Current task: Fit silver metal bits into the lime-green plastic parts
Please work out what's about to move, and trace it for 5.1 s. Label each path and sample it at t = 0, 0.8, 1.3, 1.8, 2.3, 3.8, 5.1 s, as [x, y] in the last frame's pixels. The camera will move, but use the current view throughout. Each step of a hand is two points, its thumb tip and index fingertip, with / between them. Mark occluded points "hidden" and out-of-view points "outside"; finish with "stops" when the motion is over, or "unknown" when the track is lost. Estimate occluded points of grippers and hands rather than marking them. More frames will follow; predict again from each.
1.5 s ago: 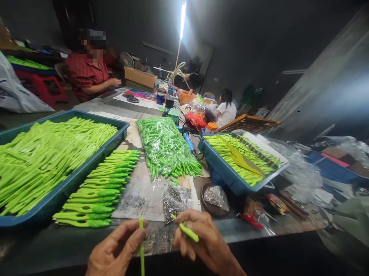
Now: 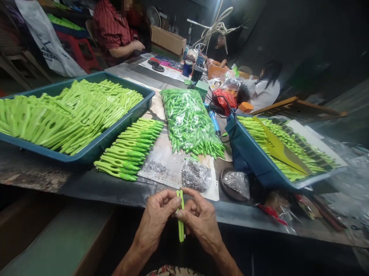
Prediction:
lime-green plastic handle half: [179, 217] [179, 233] [191, 198] [188, 198] [182, 197] [186, 205] [185, 220]
lime-green plastic handle half: [183, 215] [184, 234] [193, 198] [190, 199] [184, 198] [187, 206] [185, 221]
green pointed plastic tip: hidden hidden hidden hidden hidden [195, 201] [191, 220]
left hand: [183, 200]/[181, 203] [189, 209]/[181, 217] [198, 201]/[195, 206] [189, 202]/[191, 206] [183, 201]/[186, 203] [186, 206]/[188, 213] [182, 224]/[185, 222]
right hand: [176, 212]/[179, 191] [187, 205]/[183, 204] [194, 197]/[192, 199] [201, 156]/[198, 159] [193, 156]/[195, 157] [196, 205]/[195, 197] [188, 221]/[185, 222]

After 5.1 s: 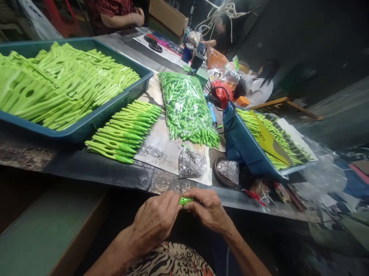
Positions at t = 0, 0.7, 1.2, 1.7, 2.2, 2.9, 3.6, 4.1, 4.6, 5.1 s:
lime-green plastic handle half: [180, 202] [180, 199] [175, 191] [170, 189] [167, 184] [165, 174] [164, 172] [167, 172] [170, 172] [173, 178]
lime-green plastic handle half: [181, 202] [181, 200] [176, 192] [171, 190] [168, 185] [166, 175] [165, 172] [168, 173] [171, 172] [174, 178]
green pointed plastic tip: [187, 201] [188, 197] [183, 188] [180, 184] [179, 176] [175, 166] [172, 164] [174, 167] [175, 168] [181, 173]
left hand: [178, 204]/[181, 203] [177, 202]/[182, 200] [175, 194]/[179, 194] [175, 189]/[175, 194] [177, 182]/[175, 187] [173, 172]/[172, 175] [169, 170]/[170, 173] [168, 173]/[171, 176] [169, 174]/[173, 177] [176, 177]/[178, 182]
right hand: [185, 202]/[181, 203] [188, 199]/[185, 191] [194, 159]/[191, 161] [195, 159]/[192, 162] [197, 157]/[195, 162] [183, 166]/[183, 167] [175, 168]/[174, 168] [175, 168]/[178, 168] [175, 168]/[180, 164] [196, 161]/[192, 162]

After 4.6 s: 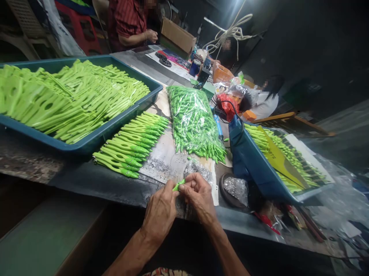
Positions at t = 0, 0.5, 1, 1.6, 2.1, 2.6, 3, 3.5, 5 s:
lime-green plastic handle half: [175, 188] [178, 195] [176, 195] [175, 192] [175, 192] [176, 193] [179, 192] [161, 195] [156, 189]
lime-green plastic handle half: [176, 189] [179, 196] [177, 196] [176, 193] [176, 193] [177, 193] [180, 193] hidden hidden
green pointed plastic tip: [180, 184] [187, 190] [184, 189] [184, 187] [183, 187] [181, 189] [185, 188] [199, 193] hidden
left hand: [174, 191]/[178, 194] [182, 195]/[183, 201] [179, 194]/[180, 200] [177, 193]/[180, 197] [176, 193]/[179, 196] [175, 194]/[180, 196] [177, 195]/[181, 198] [183, 197]/[190, 197] [183, 193]/[189, 189]
right hand: [181, 184]/[186, 180] [202, 178]/[198, 178] [199, 172]/[194, 173] [202, 172]/[200, 175] [202, 174]/[201, 178] [187, 191]/[187, 197] [186, 190]/[187, 186] [194, 191]/[193, 194] [189, 190]/[191, 191]

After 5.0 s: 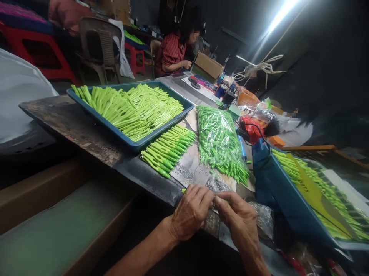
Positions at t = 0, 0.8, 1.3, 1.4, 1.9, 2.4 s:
lime-green plastic handle half: [184, 191] [175, 188] [170, 186] [169, 185] hidden hidden
green pointed plastic tip: hidden [195, 181] [191, 172] [190, 170] [186, 162] hidden
left hand: [208, 200]/[213, 199] [183, 187]/[190, 181] [189, 190]/[199, 188] [190, 189]/[199, 190] [175, 165]/[189, 156] [123, 140]/[130, 138]
right hand: [215, 198]/[215, 201] [188, 179]/[190, 190] [202, 187]/[195, 192] [204, 189]/[197, 190] [197, 169]/[190, 170] [184, 153]/[180, 157]

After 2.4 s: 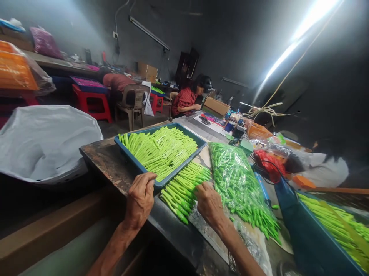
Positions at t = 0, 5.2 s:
left hand: [152, 179]/[157, 177] outside/[239, 267]
right hand: [201, 192]/[197, 196] outside

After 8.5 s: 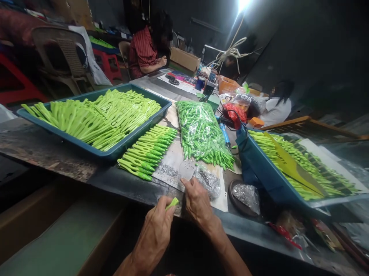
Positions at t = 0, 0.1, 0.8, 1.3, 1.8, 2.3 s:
lime-green plastic handle half: [172, 202] [170, 202] [169, 203] [173, 200] [181, 197] [187, 200]
lime-green plastic handle half: [174, 204] [172, 204] [171, 204] [175, 201] [183, 199] [188, 202]
left hand: [174, 205]/[176, 208] [173, 205]/[174, 208] [173, 205]/[173, 209] [177, 201]/[177, 206] [183, 200]/[184, 204] [184, 204]/[187, 207]
right hand: [190, 189]/[180, 180] [189, 189]/[180, 180] [193, 185]/[185, 181] [196, 187]/[190, 183] [219, 166]/[216, 175] [203, 159]/[204, 159]

